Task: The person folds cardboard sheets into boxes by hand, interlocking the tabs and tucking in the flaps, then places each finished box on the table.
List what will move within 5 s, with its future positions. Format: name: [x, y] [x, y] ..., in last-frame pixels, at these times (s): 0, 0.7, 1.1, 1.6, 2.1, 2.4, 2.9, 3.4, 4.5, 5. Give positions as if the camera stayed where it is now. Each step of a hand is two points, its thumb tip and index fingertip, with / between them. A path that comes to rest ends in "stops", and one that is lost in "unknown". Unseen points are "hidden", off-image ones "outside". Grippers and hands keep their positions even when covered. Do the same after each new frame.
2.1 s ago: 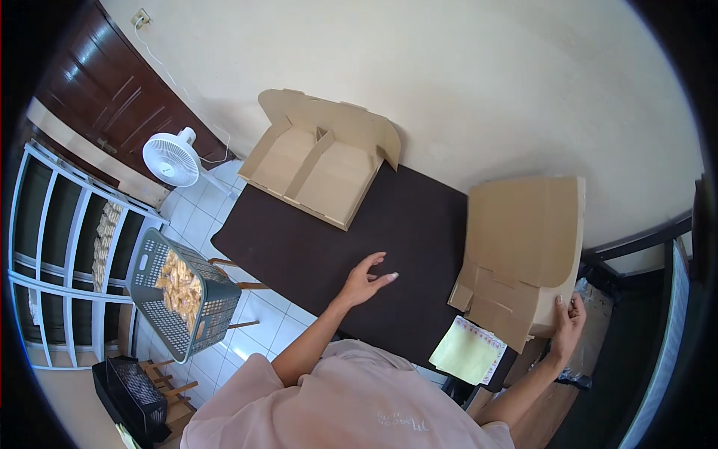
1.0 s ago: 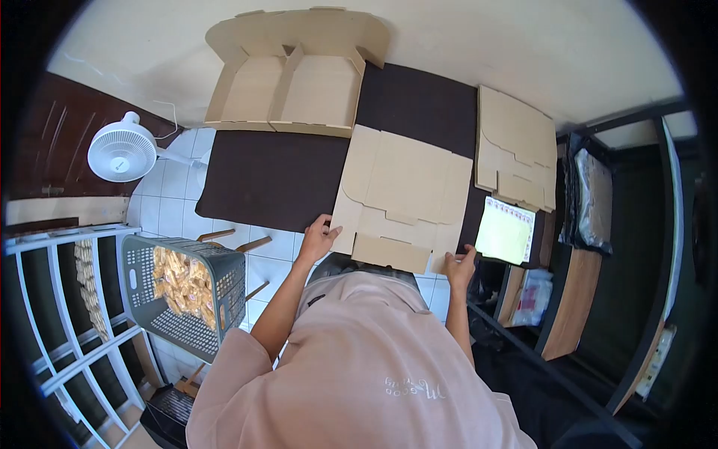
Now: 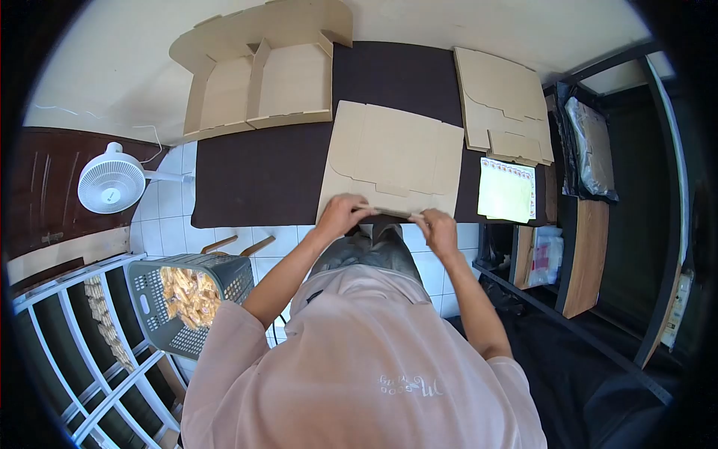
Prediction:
brown foldable cardboard box: [393, 164] [395, 163] [392, 166] [391, 172] [392, 169] [393, 173] [398, 140] stops
left hand: [370, 216]/[368, 196] [356, 186]/[350, 169] [347, 179]/[347, 171] [323, 169]/[323, 171] [343, 177]/[333, 172] [325, 201]/[311, 191] [355, 194]/[344, 174] [394, 156]/[381, 131] [324, 185]/[322, 189] [345, 142]/[334, 132]
right hand: [415, 220]/[421, 215] [378, 237]/[388, 208] [392, 214]/[418, 194] [390, 219]/[396, 229] [437, 184]/[433, 191] [453, 157]/[447, 158] [403, 167]/[415, 148] [407, 171]/[416, 153] stops

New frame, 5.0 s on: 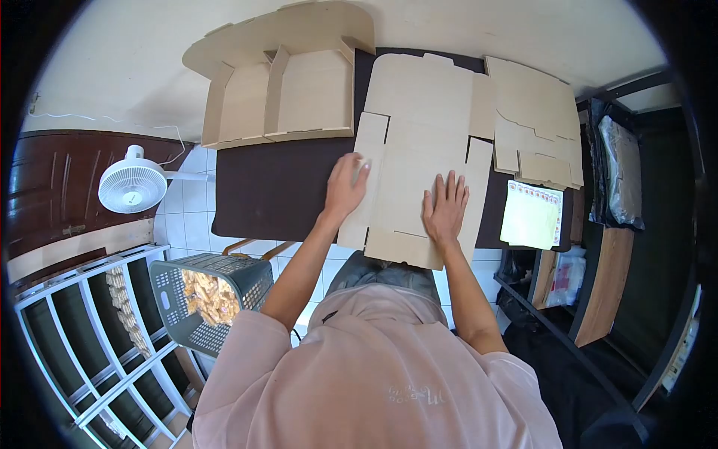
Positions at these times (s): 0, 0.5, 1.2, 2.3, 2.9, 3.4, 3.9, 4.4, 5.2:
brown foldable cardboard box: [424, 157] [420, 153] [424, 153] [482, 167] [418, 183] [400, 192] [404, 189] [402, 186] [398, 195]
left hand: [366, 164]/[354, 152] [407, 130]/[391, 117] [372, 148]/[354, 134] [388, 122]/[388, 119] [335, 225]/[345, 211] [331, 255]/[360, 258] [414, 252]/[406, 222] [365, 249]/[344, 223] [313, 236]/[305, 225]
right hand: [430, 194]/[441, 176] [430, 195]/[442, 177] [462, 182]/[479, 177] [545, 257]/[550, 244] [596, 204]/[596, 196] [421, 209]/[421, 187] [423, 226]/[421, 206] [423, 225]/[420, 205] [387, 216]/[393, 200]

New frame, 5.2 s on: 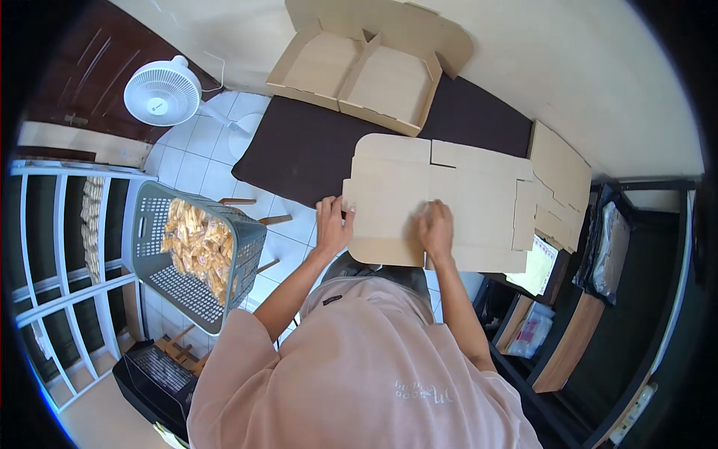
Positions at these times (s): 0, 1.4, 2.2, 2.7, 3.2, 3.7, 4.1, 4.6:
brown foldable cardboard box: [440, 202] [449, 205] [443, 194] [428, 191] [429, 184] [426, 185] [422, 185] [429, 189]
left hand: [351, 210]/[344, 198] [397, 164]/[397, 156] [479, 266]/[479, 269] [406, 246]/[410, 212] [401, 271]/[428, 231] stops
right hand: [421, 218]/[430, 206] [502, 252]/[505, 253] [413, 135]/[406, 121] [492, 244]/[487, 251] [451, 217]/[473, 208] [451, 204]/[476, 202] [492, 198]/[509, 199] [463, 236]/[460, 233]

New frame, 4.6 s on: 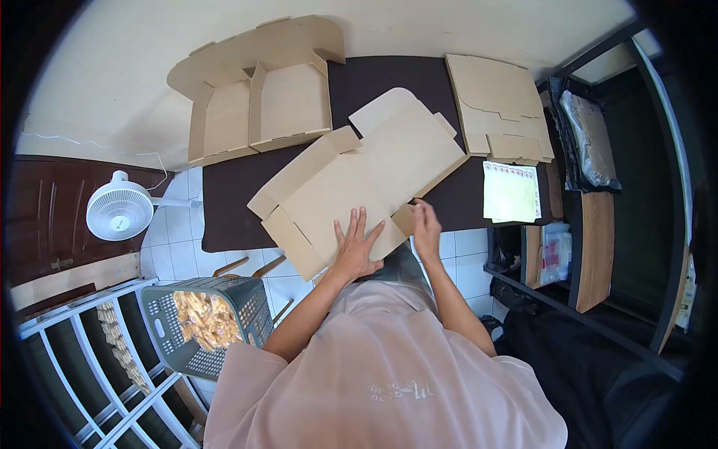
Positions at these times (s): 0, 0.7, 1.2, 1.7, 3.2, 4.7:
brown foldable cardboard box: [365, 180] [364, 184] [358, 177] [352, 178] [363, 187] [382, 155]
left hand: [379, 265]/[384, 222] [376, 262]/[377, 229] [352, 223]/[347, 203] [351, 214]/[336, 202] [335, 272]/[342, 268] [332, 212]/[333, 215]
right hand: [418, 206]/[416, 204] [398, 246]/[400, 231] [375, 232]/[384, 212] [357, 260]/[357, 232] [375, 247]/[379, 269] [426, 98]/[427, 99]

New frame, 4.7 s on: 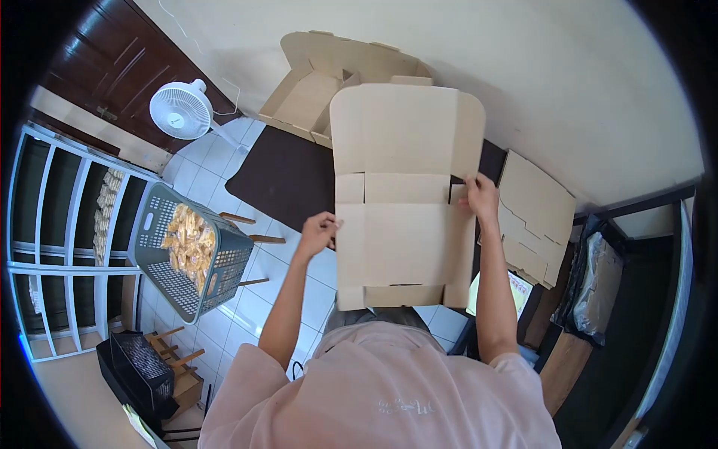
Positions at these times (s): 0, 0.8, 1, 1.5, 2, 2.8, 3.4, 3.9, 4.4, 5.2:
brown foldable cardboard box: [404, 200] [414, 219] [416, 243] [417, 247] [421, 265] [417, 264] [418, 240] [407, 217] [421, 222] [425, 224]
left hand: [339, 221]/[339, 224] [353, 183]/[353, 177] [358, 233]/[365, 226] [362, 267]/[386, 248] [368, 313]/[399, 300] [378, 324]/[401, 309] [340, 224]/[342, 213] [369, 310]/[379, 291] [397, 301]/[400, 287] [398, 295]/[396, 275]
right hand: [465, 175]/[466, 177] [425, 257]/[433, 237] [430, 259]/[434, 240] [458, 262]/[461, 248] [492, 238]/[484, 237] [414, 230]/[422, 213] [523, 210]/[506, 204] [464, 295]/[461, 279] [472, 297]/[472, 296] [487, 298]/[485, 284]

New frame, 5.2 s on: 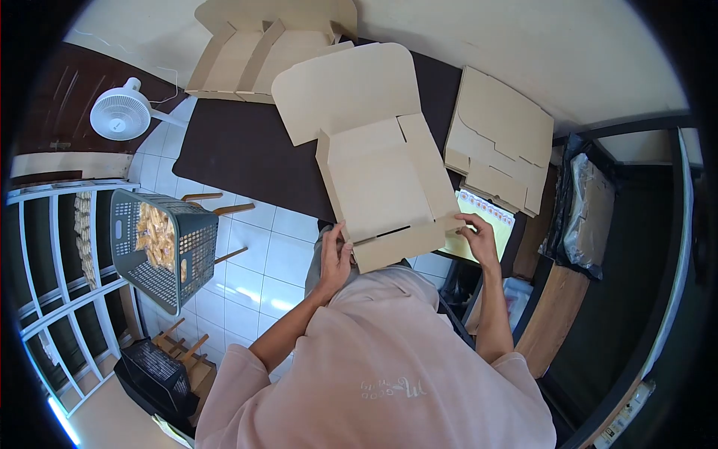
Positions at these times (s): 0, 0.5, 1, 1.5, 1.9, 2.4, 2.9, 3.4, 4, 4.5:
brown foldable cardboard box: [370, 159] [362, 158] [358, 149] [357, 145] [359, 146] [359, 147] [366, 141] [370, 146] [383, 170] [377, 60]
left hand: [351, 243]/[345, 222] [343, 242]/[333, 220] [327, 226]/[326, 220] [318, 215]/[315, 212] [347, 224]/[338, 219] [378, 245]/[373, 229] [374, 222]/[373, 206] [335, 148]/[332, 147] [336, 143]/[333, 136] [342, 31]/[332, 25]
right hand: [459, 234]/[455, 218] [435, 233]/[421, 219] [420, 234]/[413, 220] [404, 238]/[402, 216] [399, 243]/[392, 236] [409, 129]/[421, 127] [413, 108]/[413, 116] [424, 121]/[418, 119] [430, 167]/[431, 165] [424, 53]/[426, 56]

